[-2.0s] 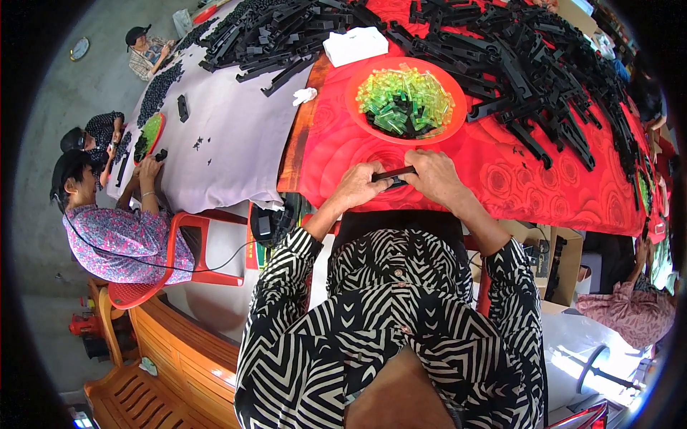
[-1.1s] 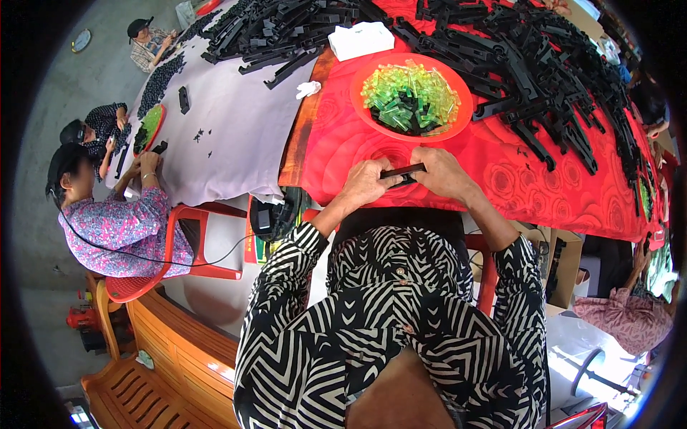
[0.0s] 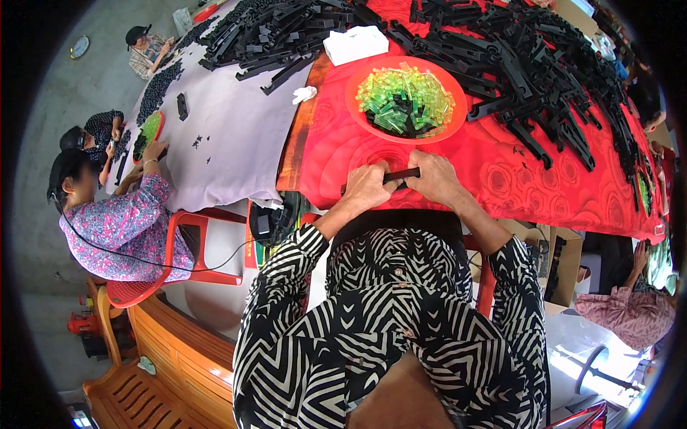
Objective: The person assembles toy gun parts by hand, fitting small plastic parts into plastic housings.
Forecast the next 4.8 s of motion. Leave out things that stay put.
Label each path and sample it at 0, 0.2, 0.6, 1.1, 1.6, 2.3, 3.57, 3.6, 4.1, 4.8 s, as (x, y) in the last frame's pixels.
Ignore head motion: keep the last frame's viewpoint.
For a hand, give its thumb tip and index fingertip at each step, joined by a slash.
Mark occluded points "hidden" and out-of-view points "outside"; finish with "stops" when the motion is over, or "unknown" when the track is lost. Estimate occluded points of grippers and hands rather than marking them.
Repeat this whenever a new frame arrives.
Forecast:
long black plastic housing: (397, 176) (398, 175) (395, 178) (387, 176) (382, 177) (376, 176) (375, 179) (372, 179) (368, 178) (360, 180)
left hand: (399, 184)/(385, 176) (399, 183)/(384, 177) (390, 183)/(381, 182) (378, 182)/(375, 181) (378, 194)/(370, 176) (371, 192)/(368, 176) (371, 182)/(364, 183) (370, 182)/(363, 183) (368, 187)/(357, 180) (358, 189)/(346, 178)
right hand: (411, 180)/(415, 167) (413, 178)/(415, 167) (411, 179)/(412, 170) (405, 172)/(407, 161) (396, 191)/(391, 176) (389, 189)/(382, 173) (392, 187)/(386, 170) (395, 182)/(390, 166) (384, 183)/(386, 170) (372, 185)/(377, 171)

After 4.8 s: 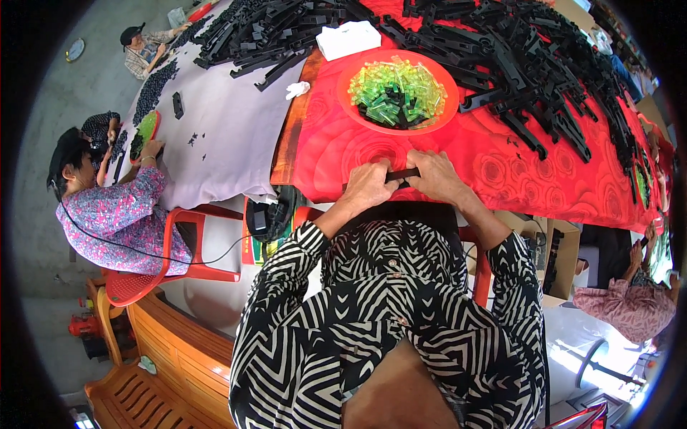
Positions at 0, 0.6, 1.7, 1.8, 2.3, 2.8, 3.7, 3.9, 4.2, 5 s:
long black plastic housing: (398, 175) (398, 173) (381, 170) (381, 170) (377, 168) (377, 166) (374, 167) (372, 166) (368, 164) (350, 141)
left hand: (397, 183)/(385, 173) (395, 181)/(383, 171) (374, 177)/(369, 168) (374, 177)/(368, 168) (369, 174)/(364, 166) (370, 173)/(362, 160) (371, 173)/(363, 162) (369, 172)/(360, 162) (364, 168)/(356, 158) (337, 162)/(339, 137)
right hand: (410, 180)/(414, 167) (404, 181)/(410, 169) (390, 174)/(395, 164) (389, 174)/(395, 165) (382, 175)/(389, 165) (384, 172)/(389, 162) (385, 172)/(389, 162) (383, 172)/(387, 162) (379, 168)/(383, 157) (372, 123)/(380, 107)

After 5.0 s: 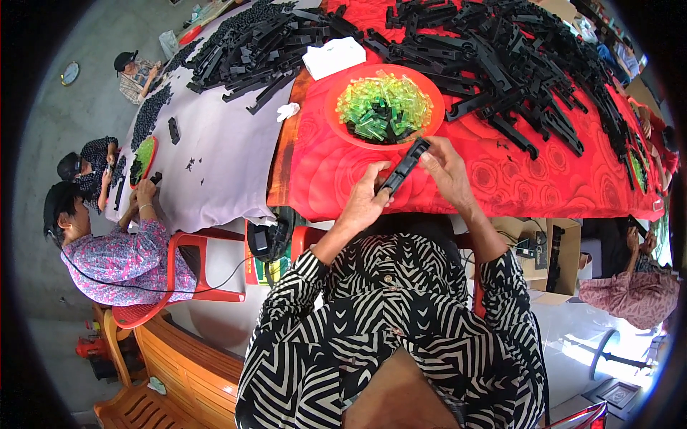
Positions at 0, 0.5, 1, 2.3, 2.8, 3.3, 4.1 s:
long black plastic housing: (400, 172) (397, 185) (390, 191) (377, 188) (262, 157) (244, 151) (232, 155)
left hand: (387, 191)/(388, 167) (392, 209)/(394, 183) (384, 207)/(388, 192) (381, 226)/(360, 183) (267, 171)/(252, 163) (248, 151)/(229, 154) (231, 162)/(221, 150)
right hand: (422, 156)/(425, 140) (406, 158)/(408, 145) (398, 163)/(401, 150) (396, 156)/(397, 145) (380, 168)/(384, 153) (370, 182)/(370, 171) (350, 198)/(347, 189)

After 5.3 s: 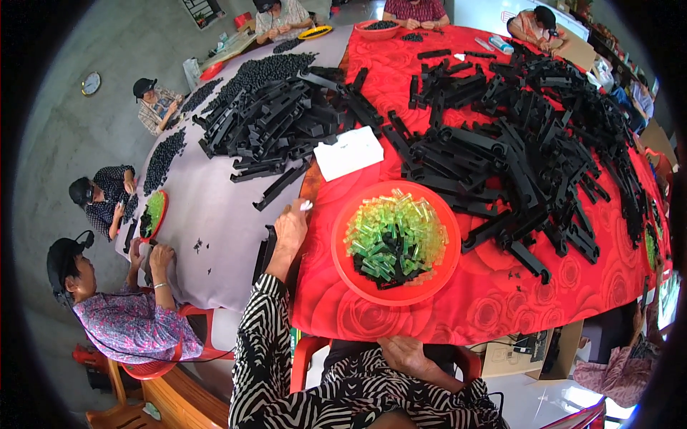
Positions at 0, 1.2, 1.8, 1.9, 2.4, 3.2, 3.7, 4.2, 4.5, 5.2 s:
crumpled white tissue: (305, 206) (291, 288) (259, 144) (287, 134) (296, 126) (299, 136) hidden hidden hidden hidden
white tissue pack: (349, 153) (349, 153) (349, 153) (349, 153) (332, 154) (324, 158) (316, 154) (316, 152) (306, 149) (287, 132)
left hand: (304, 209)/(303, 202) (303, 295)/(293, 281) (296, 158)/(289, 150) (313, 144)/(306, 136) (316, 148)/(313, 142) (313, 137)/(307, 135) (306, 150)/(293, 136) (294, 172)/(281, 157) (272, 172)/(258, 155) (298, 307)/(298, 304)
right hand: (388, 348)/(383, 340) (366, 341)/(361, 335) (360, 349)/(351, 343) (359, 352)/(351, 343) (351, 354)/(340, 343) (335, 353)/(329, 341) (330, 351)/(323, 338) (325, 348)/(317, 335) (314, 342)/(309, 330) (451, 201)/(498, 203)

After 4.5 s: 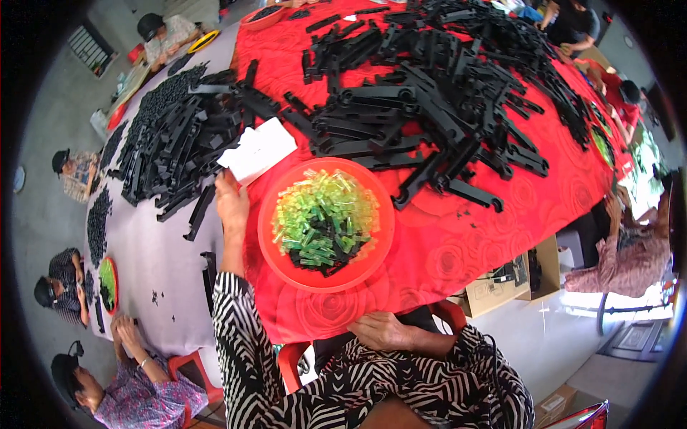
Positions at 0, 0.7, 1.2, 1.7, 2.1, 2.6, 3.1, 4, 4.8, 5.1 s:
long black plastic housing: hidden (453, 150) (457, 147) (346, 294) (318, 285) (306, 282) (301, 282) (286, 296) (279, 298) (279, 296)
white tissue pack: (258, 151) (229, 135) stops
small translucent green tube: hidden hidden hidden hidden hidden hidden hidden (304, 298) (278, 296) (279, 297)
left hand: (233, 187)/(212, 175) (335, 312)/(334, 310) (363, 336)/(364, 334) (306, 339)/(299, 330) (288, 303)/(265, 282) (275, 295)/(265, 283) (277, 297)/(263, 279) (270, 306)/(262, 293) (275, 312)/(262, 298) (284, 311)/(269, 297)
right hand: (357, 338)/(348, 329) (432, 156)/(473, 145) (448, 156)/(476, 142) (384, 300)/(372, 279) (343, 290)/(329, 276) (303, 229)/(306, 226) (277, 239)/(278, 225) (312, 295)/(310, 287) (288, 299)/(289, 298) (289, 295)/(288, 297)

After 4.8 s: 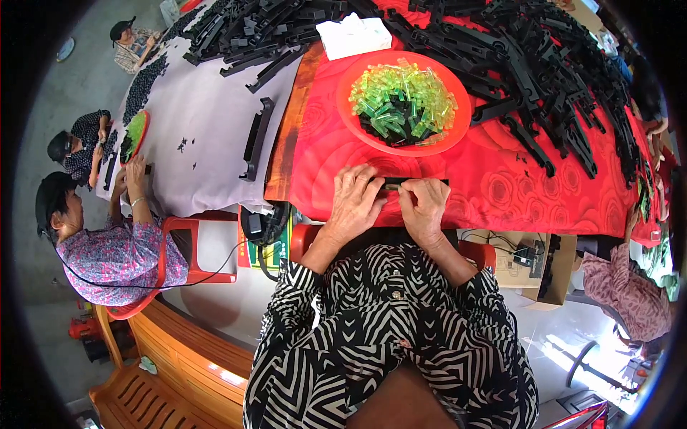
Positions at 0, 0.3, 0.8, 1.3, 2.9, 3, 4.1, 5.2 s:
long black plastic housing: (395, 184) (395, 183) (395, 184) (394, 190) (394, 195) (394, 195) (404, 207) (409, 210)
left hand: (380, 199)/(381, 178) (390, 201)/(387, 180) (389, 195)/(388, 182) (385, 201)/(388, 191) (380, 201)/(383, 190) (379, 202)/(382, 188) (402, 210)/(402, 203) (414, 211)/(410, 208)
right hand: (402, 189)/(406, 187) (404, 186)/(407, 186) (406, 195)/(407, 189) (408, 205)/(405, 190) (393, 127)/(389, 122) (393, 128)/(389, 123) (413, 207)/(416, 202) (422, 217)/(417, 204)

